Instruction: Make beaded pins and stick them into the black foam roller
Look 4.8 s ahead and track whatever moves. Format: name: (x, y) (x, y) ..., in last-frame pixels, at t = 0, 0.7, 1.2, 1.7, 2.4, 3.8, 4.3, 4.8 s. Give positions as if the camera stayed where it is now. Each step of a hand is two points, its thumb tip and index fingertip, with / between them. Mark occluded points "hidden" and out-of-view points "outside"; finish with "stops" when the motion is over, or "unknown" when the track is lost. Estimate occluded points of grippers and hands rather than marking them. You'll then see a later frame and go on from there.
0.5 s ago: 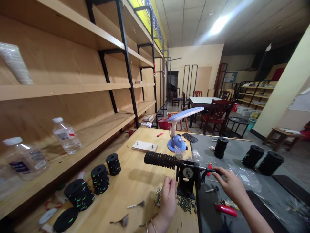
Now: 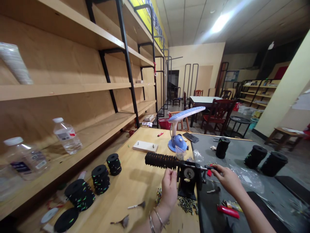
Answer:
black winder crank handle: (211, 168) (208, 171) (208, 173) (208, 177) stops
left hand: (175, 170)/(175, 178) (175, 171)/(176, 177) (175, 172)/(175, 178) (176, 170)/(176, 176) (174, 171)/(175, 177) (175, 153)/(173, 160) (177, 163)/(176, 170) (174, 173)/(175, 179)
right hand: (212, 169)/(210, 167) (210, 171)/(208, 170) (209, 173)/(208, 173) (209, 177)/(207, 176) (224, 192)/(222, 190) unknown

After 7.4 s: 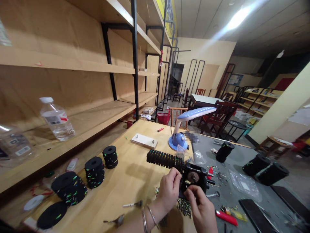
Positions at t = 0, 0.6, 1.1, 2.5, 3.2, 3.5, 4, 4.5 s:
right hand: (187, 190)/(185, 193) (183, 176)/(181, 177) (183, 175)/(181, 174) (181, 174)/(180, 174) (182, 173)/(181, 172) (182, 173)/(181, 173) (185, 174)/(182, 171) (182, 174)/(181, 172)

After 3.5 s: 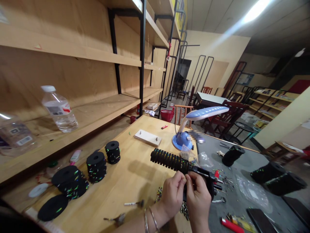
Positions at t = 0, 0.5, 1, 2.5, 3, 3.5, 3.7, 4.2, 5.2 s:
right hand: (188, 176)/(187, 177) (192, 178)/(188, 175) (189, 178)/(188, 176) (190, 173)/(187, 164) (189, 171)/(187, 164) (185, 174)/(187, 174) (186, 170)/(186, 171) (186, 167)/(185, 171) (189, 168)/(190, 173)

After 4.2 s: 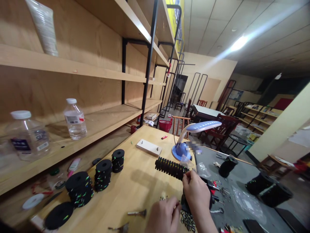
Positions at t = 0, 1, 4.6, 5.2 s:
left hand: (176, 206)/(179, 212) (183, 192)/(184, 194) unknown

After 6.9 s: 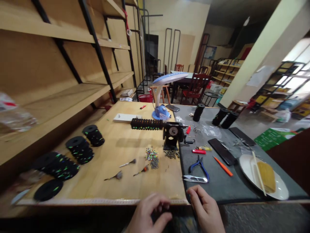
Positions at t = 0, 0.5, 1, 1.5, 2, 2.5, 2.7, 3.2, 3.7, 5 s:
pin bundle with orange band: (143, 170) (143, 170) (145, 169) (150, 198) (151, 201) (150, 203) (148, 204) (145, 205) (145, 206) (147, 212)
left hand: (171, 215)/(171, 206) (161, 189)/(160, 196) (140, 171)/(145, 166) (154, 199)/(153, 197) (157, 203)/(155, 205) (158, 206)/(156, 205) (157, 205)/(154, 209) (154, 205)/(150, 208) (155, 206)/(151, 210) (155, 216)/(156, 219)

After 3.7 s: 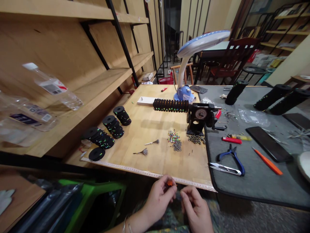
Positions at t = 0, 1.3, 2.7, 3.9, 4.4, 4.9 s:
pin bundle with orange band: (170, 183) (172, 188) (168, 184) (163, 166) (159, 147) (159, 147)
pin bundle with white wrap: (154, 142) (154, 142) (154, 142) (154, 142) (156, 141) (149, 132)
left hand: (180, 186)/(176, 188) (179, 194)/(180, 196) (182, 189)/(182, 188) (169, 164)/(170, 164) (154, 141)/(159, 140) (150, 135)/(153, 134)
right hand: (181, 192)/(180, 199) (183, 186)/(182, 192) (186, 192)/(186, 200) unknown

